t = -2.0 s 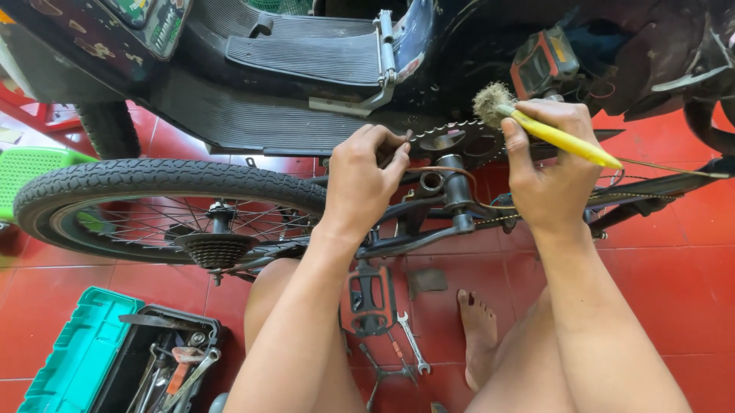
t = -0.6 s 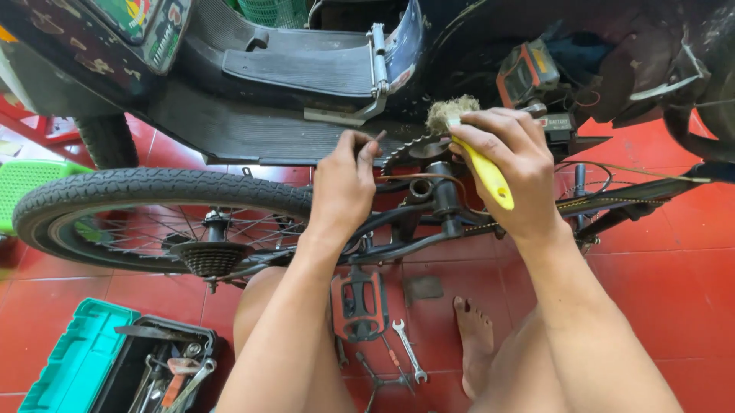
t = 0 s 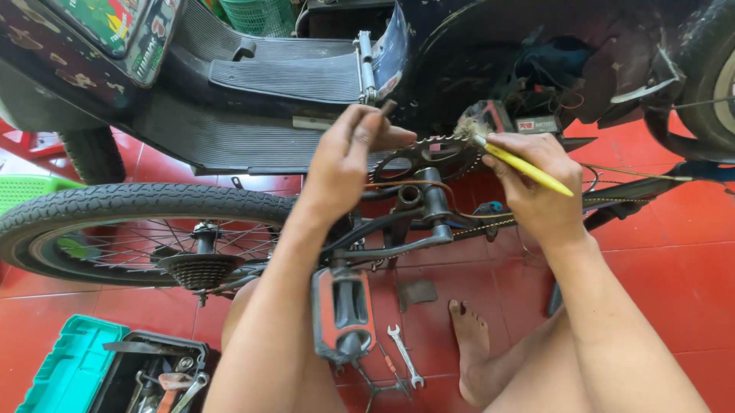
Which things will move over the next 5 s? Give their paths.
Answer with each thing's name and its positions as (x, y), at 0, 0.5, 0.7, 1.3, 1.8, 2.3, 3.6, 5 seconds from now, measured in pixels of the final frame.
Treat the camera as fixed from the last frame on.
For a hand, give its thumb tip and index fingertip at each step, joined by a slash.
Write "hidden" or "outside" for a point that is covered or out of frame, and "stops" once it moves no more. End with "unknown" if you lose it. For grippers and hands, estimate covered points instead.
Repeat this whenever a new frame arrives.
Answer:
yellow-handled brush: (513, 161) (513, 158) (509, 162) (524, 146) (481, 180) (453, 187) (543, 130) (457, 146)
short brown metal tube: (384, 114) (376, 126) (381, 121) (387, 148) (383, 153) (375, 159) stops
left hand: (373, 117)/(391, 130) (370, 126)/(387, 140) (374, 123)/(396, 134) (380, 148)/(388, 149) (379, 160)/(383, 162) (374, 161)/(378, 161) (369, 160)/(370, 152) (370, 158)/(375, 156)
right hand: (488, 152)/(488, 142) (488, 152)/(491, 144) (484, 174)/(487, 160) (493, 130)/(502, 117) (451, 166)/(454, 154) (433, 177)/(432, 167) (521, 148)/(516, 133) (432, 145)/(434, 134)

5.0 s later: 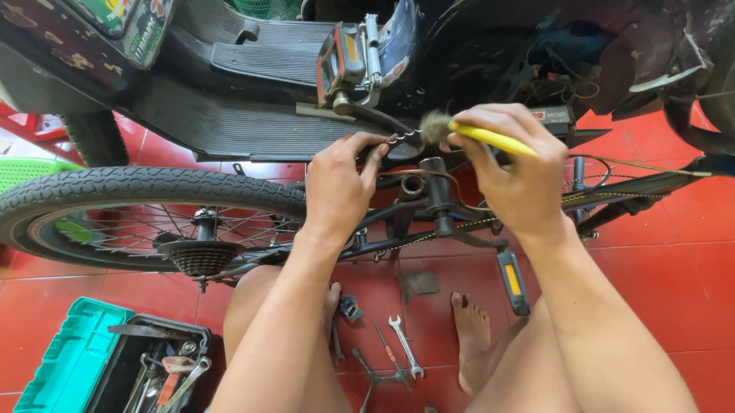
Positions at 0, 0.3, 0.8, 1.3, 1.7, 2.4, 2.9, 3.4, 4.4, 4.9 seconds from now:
yellow-handled brush: (478, 134) (485, 141) (538, 140) (564, 147) (478, 159) (519, 164) (549, 143) (540, 138) (534, 133) (529, 136)
short brown metal tube: (385, 145) (381, 146) (379, 149) (383, 144) (385, 154) (405, 142) (385, 152) (393, 141) stops
left hand: (384, 146)/(389, 143) (380, 148)/(386, 144) (378, 153)/(381, 150) (381, 149)/(384, 142) (388, 154)/(392, 149) (403, 145)/(412, 139) (390, 160)/(387, 155) (394, 161)/(391, 145) (392, 160)/(395, 151) (388, 168)/(386, 145)
right hand: (451, 133)/(454, 121) (458, 136)/(456, 130) (515, 149)/(515, 139) (519, 158)/(523, 144) (457, 147)/(450, 143) (502, 180)/(499, 165) (518, 146)/(524, 139) (513, 148)/(518, 136) (509, 136)/(513, 129) (505, 136)/(507, 132)

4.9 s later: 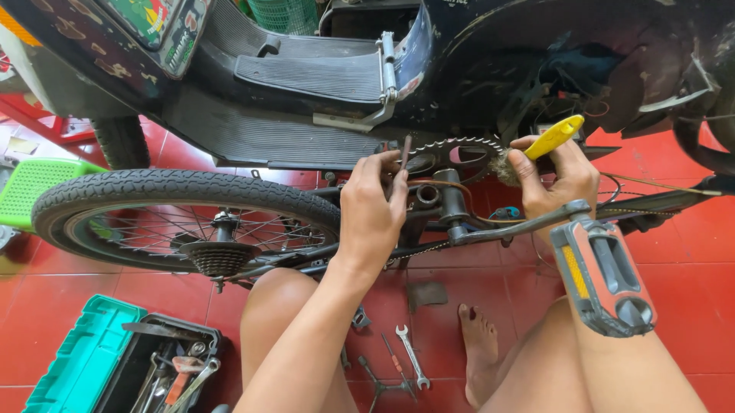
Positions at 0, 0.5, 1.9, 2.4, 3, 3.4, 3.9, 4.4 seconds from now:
yellow-handled brush: (537, 148) (534, 149) (533, 149) (534, 148) (536, 148) (561, 157) (628, 204) (501, 232)
short brown metal tube: (405, 153) (408, 144) (409, 142) (414, 136) (423, 136) (414, 132) (404, 153) (408, 157)
bicycle crankset with chainring and pedals: (446, 178) (444, 178) (454, 175) (458, 175) (463, 176) (452, 172) (444, 176) (441, 176)
left hand: (401, 175)/(400, 152) (405, 162)/(401, 156) (398, 176)/(405, 145) (402, 172)/(407, 135) (403, 177)/(408, 135) (392, 170)/(395, 126) (396, 166)/(399, 153) (402, 177)/(399, 164)
right hand: (514, 147)/(516, 144) (511, 150)/(513, 146) (507, 153)/(512, 149) (506, 151)/(510, 148) (504, 142)/(502, 142) (534, 169)/(525, 149) (576, 195)/(580, 176) (500, 249)/(486, 230)

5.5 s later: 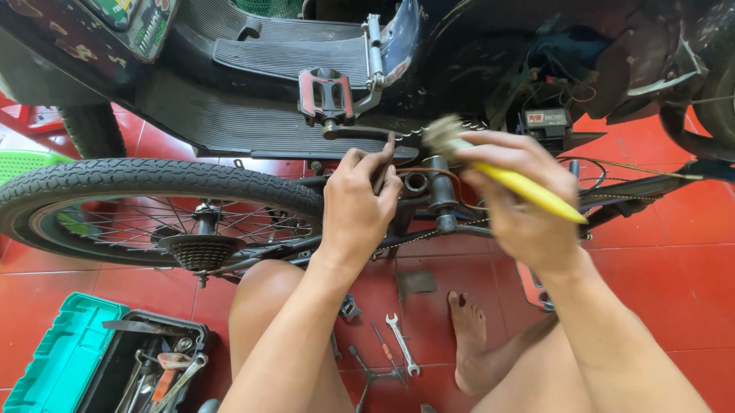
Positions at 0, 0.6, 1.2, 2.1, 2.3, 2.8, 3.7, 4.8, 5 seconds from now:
yellow-handled brush: (502, 176) (414, 60) (506, 82) (467, 132) (494, 128) (474, 191) (445, 231) (306, 289) (249, 291)
short brown metal tube: (384, 164) (351, 146) (377, 150) (386, 155) (366, 167) (308, 202) (174, 192) (141, 213) (136, 219)
left hand: (392, 174)/(391, 155) (356, 152)/(355, 131) (376, 160)/(377, 139) (385, 168)/(387, 149) (359, 180)/(365, 167) (299, 217)/(302, 203) (167, 213)/(198, 209) (136, 233)/(161, 226) (131, 239)/(155, 234)
right hand: (465, 175)/(463, 151) (413, 87)/(405, 63) (486, 115)/(484, 89) (470, 142)/(458, 125) (460, 145)/(459, 134) (455, 200)/(458, 185) (432, 223)/(437, 218) (297, 293)/(296, 282) (245, 298)/(232, 283)

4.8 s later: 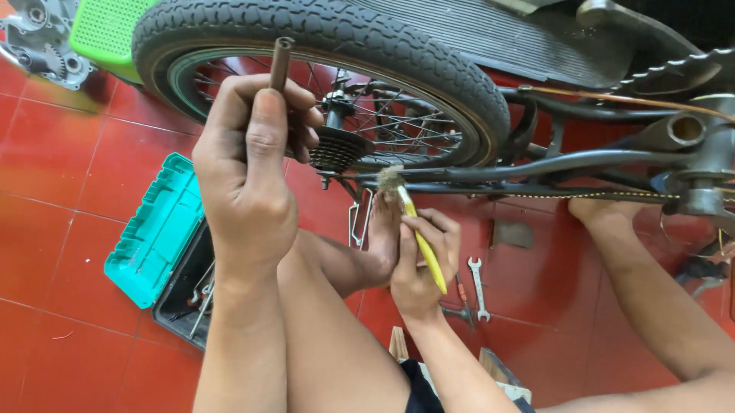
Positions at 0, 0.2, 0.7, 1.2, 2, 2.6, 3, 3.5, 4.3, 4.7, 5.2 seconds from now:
yellow-handled brush: (416, 229) (351, 214) (420, 219) (423, 195) (446, 235) (541, 241) (610, 252) outside outside (709, 165) (701, 145)
short brown metal tube: (279, 71) (267, 80) (256, 100) (334, 111) (517, 161) (583, 177) (606, 177) (577, 172) (580, 193) hidden hidden
left hand: (270, 101)/(300, 101) (258, 109)/(285, 110) (247, 126)/(275, 123) (325, 133)/(344, 125) (501, 174)/(512, 162) (566, 186)/(567, 165) (591, 187)/(590, 171) (564, 184)/(561, 174) (572, 204)/(575, 184) (573, 207)/(575, 190) (566, 209)/(563, 197)
right hand: (403, 231)/(407, 219) (343, 221)/(336, 200) (406, 223)/(409, 209) (419, 201)/(420, 191) (432, 235)/(433, 219) (536, 241)/(544, 231) (597, 247)/(603, 238) outside outside (711, 181)/(703, 175) (704, 166)/(694, 164)

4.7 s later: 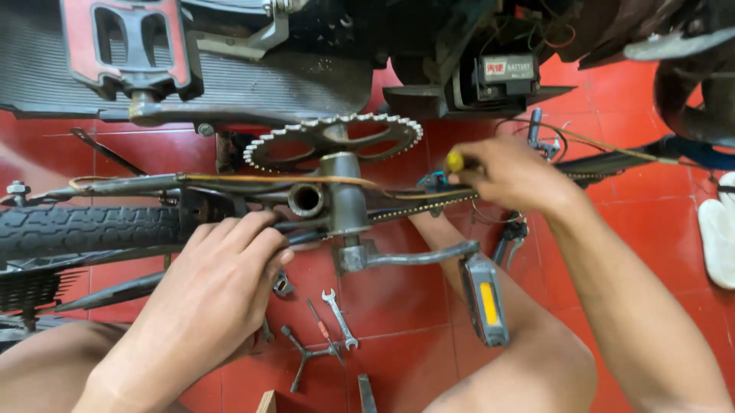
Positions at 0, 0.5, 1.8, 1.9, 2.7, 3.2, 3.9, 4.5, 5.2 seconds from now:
yellow-handled brush: (457, 164) (453, 144) (479, 120) (526, 111) (330, 188) (405, 186) (418, 230) (420, 268) (469, 334)
short brown metal tube: hidden hidden (262, 249) (258, 250) (265, 256) (248, 270) (228, 264) (230, 255) (217, 255)
bicycle crankset with chainring and pedals: (338, 163) (338, 163) (338, 163) (338, 163) (338, 163) (353, 161) (364, 157) (354, 156) (354, 156)
left hand: (284, 265)/(285, 245) (282, 267)/(280, 253) (237, 270)/(243, 235) (237, 269)/(242, 234) (248, 271)/(229, 270) (227, 287)/(230, 276) (206, 286)/(197, 284) (212, 273)/(203, 279) (215, 253)/(222, 266)
right hand: (461, 179)/(457, 173) (458, 164)/(456, 161) (483, 117)/(478, 111) (520, 122)/(513, 108) (315, 220)/(285, 200) (398, 205)/(377, 189) (408, 246)/(399, 234) (406, 281)/(393, 254) (435, 331)/(424, 338)

